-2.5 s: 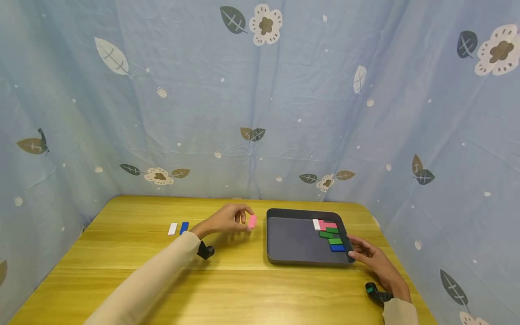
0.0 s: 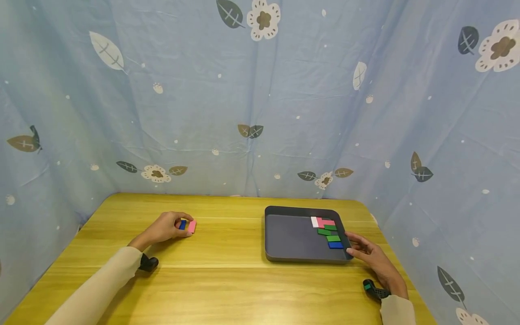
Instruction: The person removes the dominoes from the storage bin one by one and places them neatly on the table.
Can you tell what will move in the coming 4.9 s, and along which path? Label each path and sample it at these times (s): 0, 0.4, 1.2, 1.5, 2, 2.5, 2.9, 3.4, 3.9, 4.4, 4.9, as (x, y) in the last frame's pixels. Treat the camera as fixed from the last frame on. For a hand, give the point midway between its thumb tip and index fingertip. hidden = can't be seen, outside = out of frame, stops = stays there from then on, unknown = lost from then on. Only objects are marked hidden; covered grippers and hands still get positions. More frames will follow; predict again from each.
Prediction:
left hand: (190, 228) (191, 225) (222, 209) (240, 208) (265, 209) (285, 208) (298, 209) (307, 215) (311, 221) (313, 225) (312, 226)

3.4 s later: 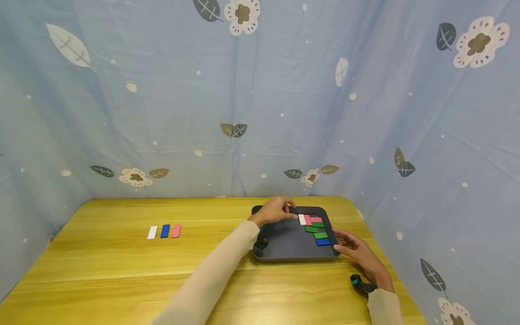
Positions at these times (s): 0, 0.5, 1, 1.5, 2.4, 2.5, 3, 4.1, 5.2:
white domino: (302, 219) (302, 219) (302, 221) (301, 223) (293, 217) (293, 216) (288, 214) (265, 213) (238, 215)
left hand: (294, 213) (298, 219) (301, 223) (299, 224) (291, 219) (290, 218) (286, 215) (264, 215) (236, 218)

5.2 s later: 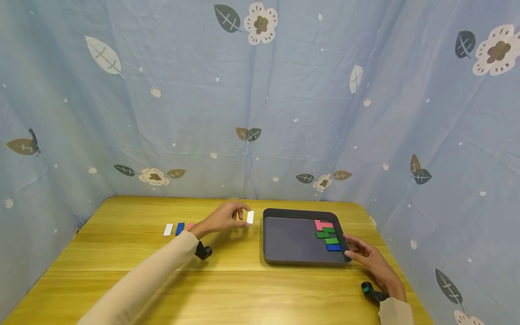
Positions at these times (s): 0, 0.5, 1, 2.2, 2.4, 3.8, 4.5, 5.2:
white domino: (250, 217) (236, 218) (224, 223) (202, 227) stops
left hand: (247, 219) (234, 220) (221, 224) (200, 228) (200, 230) (225, 219) (255, 216) (287, 219)

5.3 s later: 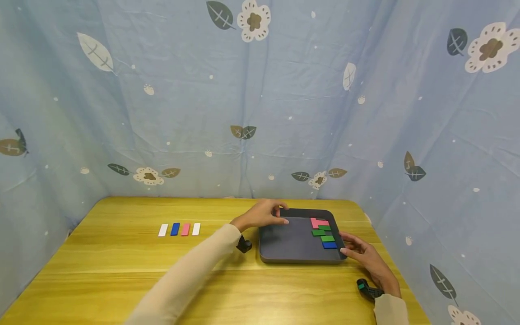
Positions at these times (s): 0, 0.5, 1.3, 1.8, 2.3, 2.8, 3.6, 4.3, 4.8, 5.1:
pink domino: (314, 223) (314, 223) (314, 223) (314, 223) (315, 224) (314, 226) (311, 225) (303, 220) (300, 218) (297, 217)
left hand: (287, 217) (305, 220) (311, 223) (311, 228) (313, 226) (313, 227) (309, 225) (301, 222) (298, 219) (294, 219)

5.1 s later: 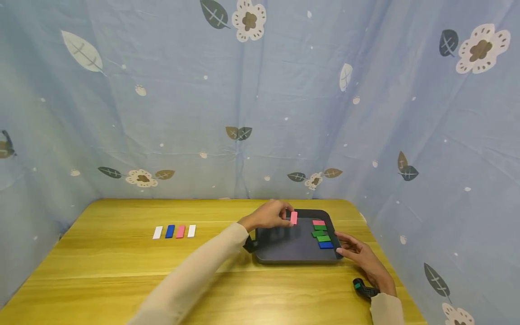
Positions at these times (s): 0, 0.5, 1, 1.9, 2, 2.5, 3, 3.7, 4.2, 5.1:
pink domino: (293, 218) (287, 218) (276, 218) (257, 219) (254, 219) (241, 221) (229, 224) (213, 229) (202, 231) (201, 230)
left hand: (291, 219) (284, 219) (274, 220) (254, 220) (251, 220) (238, 222) (226, 226) (210, 231) (199, 232) (199, 231)

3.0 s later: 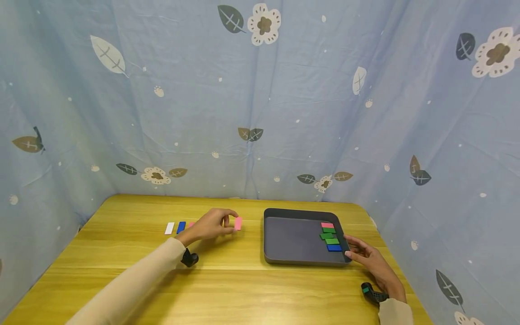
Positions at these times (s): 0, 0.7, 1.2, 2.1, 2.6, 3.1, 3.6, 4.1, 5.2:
pink domino: (238, 223) (223, 227) (212, 228) stops
left hand: (235, 225) (219, 229) (209, 230) (209, 229) (218, 213) (244, 211) (268, 213) (289, 214) (317, 225)

